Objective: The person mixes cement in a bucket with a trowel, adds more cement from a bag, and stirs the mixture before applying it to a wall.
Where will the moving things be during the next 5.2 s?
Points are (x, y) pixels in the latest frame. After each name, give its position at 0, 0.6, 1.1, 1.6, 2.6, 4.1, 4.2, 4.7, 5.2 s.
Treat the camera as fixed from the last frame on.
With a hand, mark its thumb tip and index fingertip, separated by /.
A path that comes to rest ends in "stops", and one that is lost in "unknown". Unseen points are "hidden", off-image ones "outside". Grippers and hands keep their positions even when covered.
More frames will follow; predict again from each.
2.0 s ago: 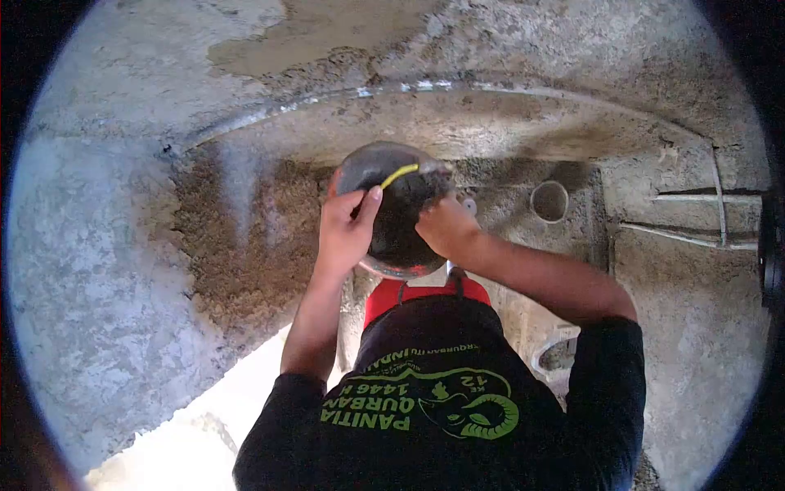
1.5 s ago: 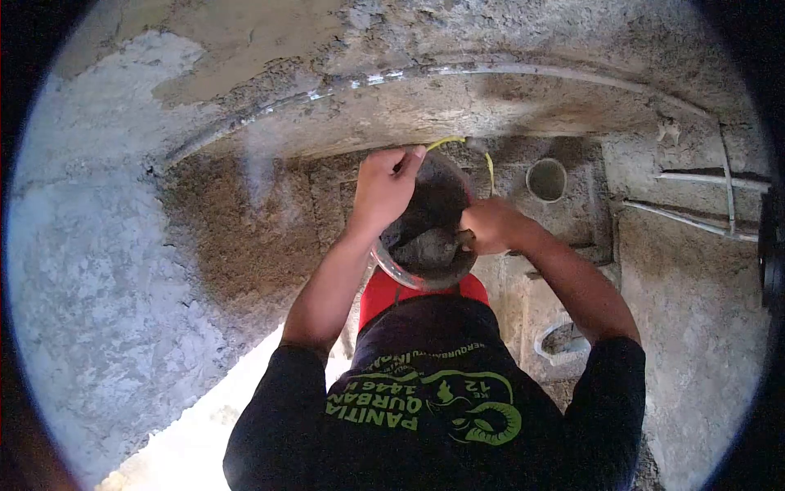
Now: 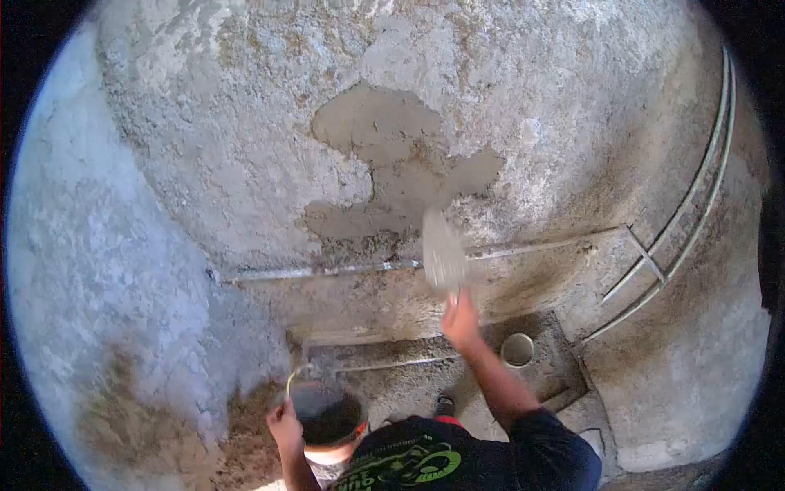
orange cement bucket with yellow handle: (325, 417) (311, 407) (346, 399) (350, 390) (325, 412) (328, 411) (328, 415) (335, 410) (339, 404)
metal trowel: (444, 260) (422, 298) (419, 179) (434, 169) (439, 180) (433, 159) (419, 173) (434, 159) (483, 176)
left hand: (281, 398)/(290, 411) (270, 396)/(277, 415) (299, 390)/(302, 401) (310, 378)/(319, 393) (293, 404)/(295, 413) (290, 403)/(297, 419) (294, 406)/(300, 418) (297, 402)/(299, 408) (297, 397)/(308, 413)
right hand: (449, 299)/(455, 294) (429, 342)/(434, 330) (427, 220)/(442, 217) (455, 209)/(468, 202) (439, 225)/(452, 223) (434, 204)/(446, 204) (426, 216)/(439, 216) (456, 198)/(470, 190) (484, 218)/(499, 212)

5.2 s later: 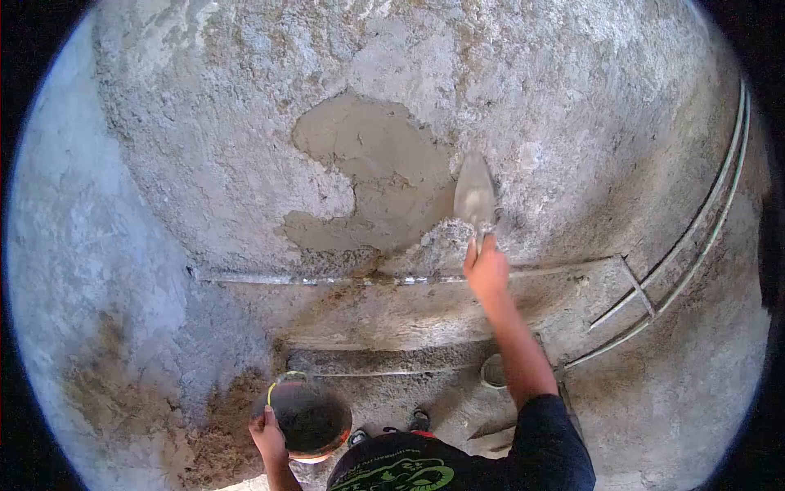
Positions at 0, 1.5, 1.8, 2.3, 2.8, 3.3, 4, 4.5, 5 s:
orange cement bucket with yellow handle: (305, 419) (305, 408) (295, 414) (278, 430) (288, 440) (339, 401) (417, 364) (409, 363) (363, 383)
metal trowel: (475, 199) (345, 142) (401, 107) (445, 251) (443, 411) (430, 404) (444, 366) (418, 380) (383, 403)
left hand: (265, 407)/(274, 424) (272, 398)/(276, 417) (267, 397)/(271, 415) (246, 419)/(256, 432) (256, 426)/(261, 429) (305, 391)/(311, 409) (402, 340)/(393, 356) (422, 325)/(408, 342) (374, 342)/(359, 362)
right hand: (470, 244)/(488, 238) (384, 181)/(401, 171) (423, 157)/(443, 151) (438, 297)/(445, 294) (436, 431)/(442, 435) (442, 421)/(447, 410) (480, 371)/(481, 366) (442, 382)/(439, 374) (397, 409)/(398, 399)

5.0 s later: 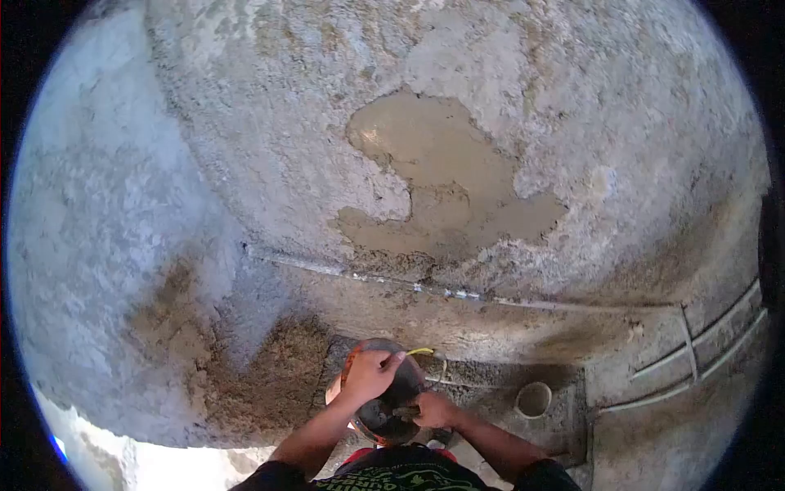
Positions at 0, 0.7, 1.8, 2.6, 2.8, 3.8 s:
orange cement bucket with yellow handle: (381, 392) (349, 368) (292, 394) (300, 397) stops
metal trowel: (402, 412) (385, 370) (424, 298) (433, 276) (431, 229) (419, 208)
left hand: (404, 354)/(384, 370) (326, 341)/(321, 366) (265, 367)/(272, 389) (270, 378)/(269, 398) (272, 379)/(272, 398) (277, 378)/(279, 395)
right hand: (414, 421)/(418, 411) (429, 400)/(431, 378) (402, 321)/(419, 312) (417, 334)/(428, 331) (409, 278)/(428, 271) (446, 264)/(450, 243)

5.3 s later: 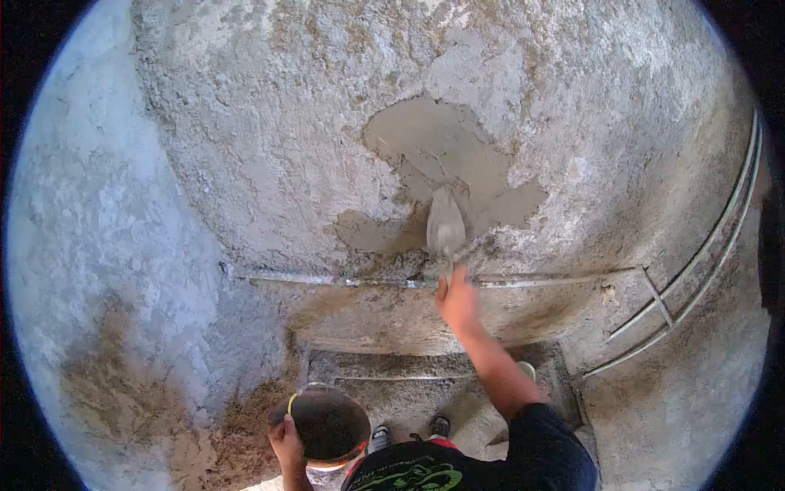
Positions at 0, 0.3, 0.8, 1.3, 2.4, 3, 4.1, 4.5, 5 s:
orange cement bucket with yellow handle: (323, 426) (323, 428) (311, 436) (317, 432) (319, 429) (330, 422) (367, 380) (407, 369) (431, 356)
metal trowel: (445, 228) (432, 221) (382, 237) (431, 214) (421, 225) (457, 216) (389, 380) (418, 372) (433, 376)
left hand: (287, 417)/(296, 431) (284, 421)/(293, 439) (271, 428)/(284, 443) (281, 423)/(284, 443) (285, 417)/(290, 436) (293, 414)/(299, 429) (348, 370)/(344, 393) (396, 344)/(386, 363) (422, 335)/(413, 356)
right hand: (442, 279)/(456, 272) (426, 272)/(438, 264) (398, 285)/(409, 271) (426, 267)/(441, 258) (429, 273)/(440, 264) (450, 256)/(463, 251) (420, 378)/(414, 374) (443, 367)/(442, 366) (459, 374)/(454, 370)

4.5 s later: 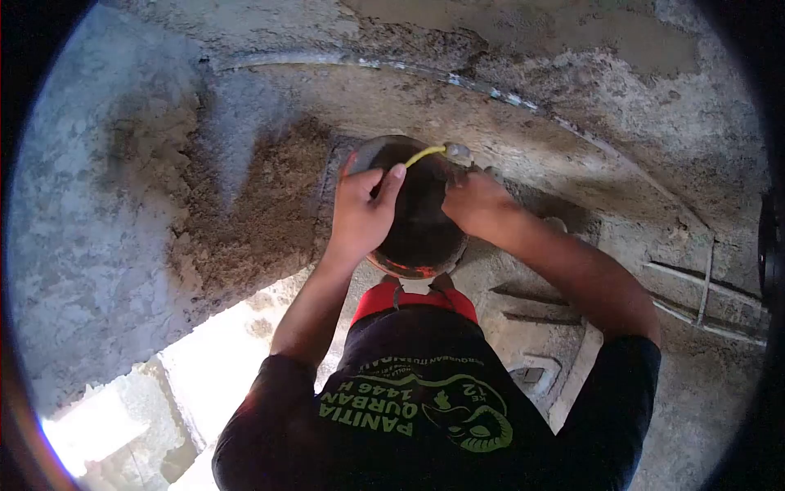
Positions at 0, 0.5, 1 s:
orange cement bucket with yellow handle: (405, 209) (447, 198) (424, 218)
metal trowel: (429, 206) (449, 215) (438, 240)
left hand: (397, 167)/(377, 192) (444, 162)/(421, 189) (399, 176)/(382, 207)
right hand: (464, 212)/(465, 208) (483, 226)/(480, 217) (500, 252)/(494, 228)

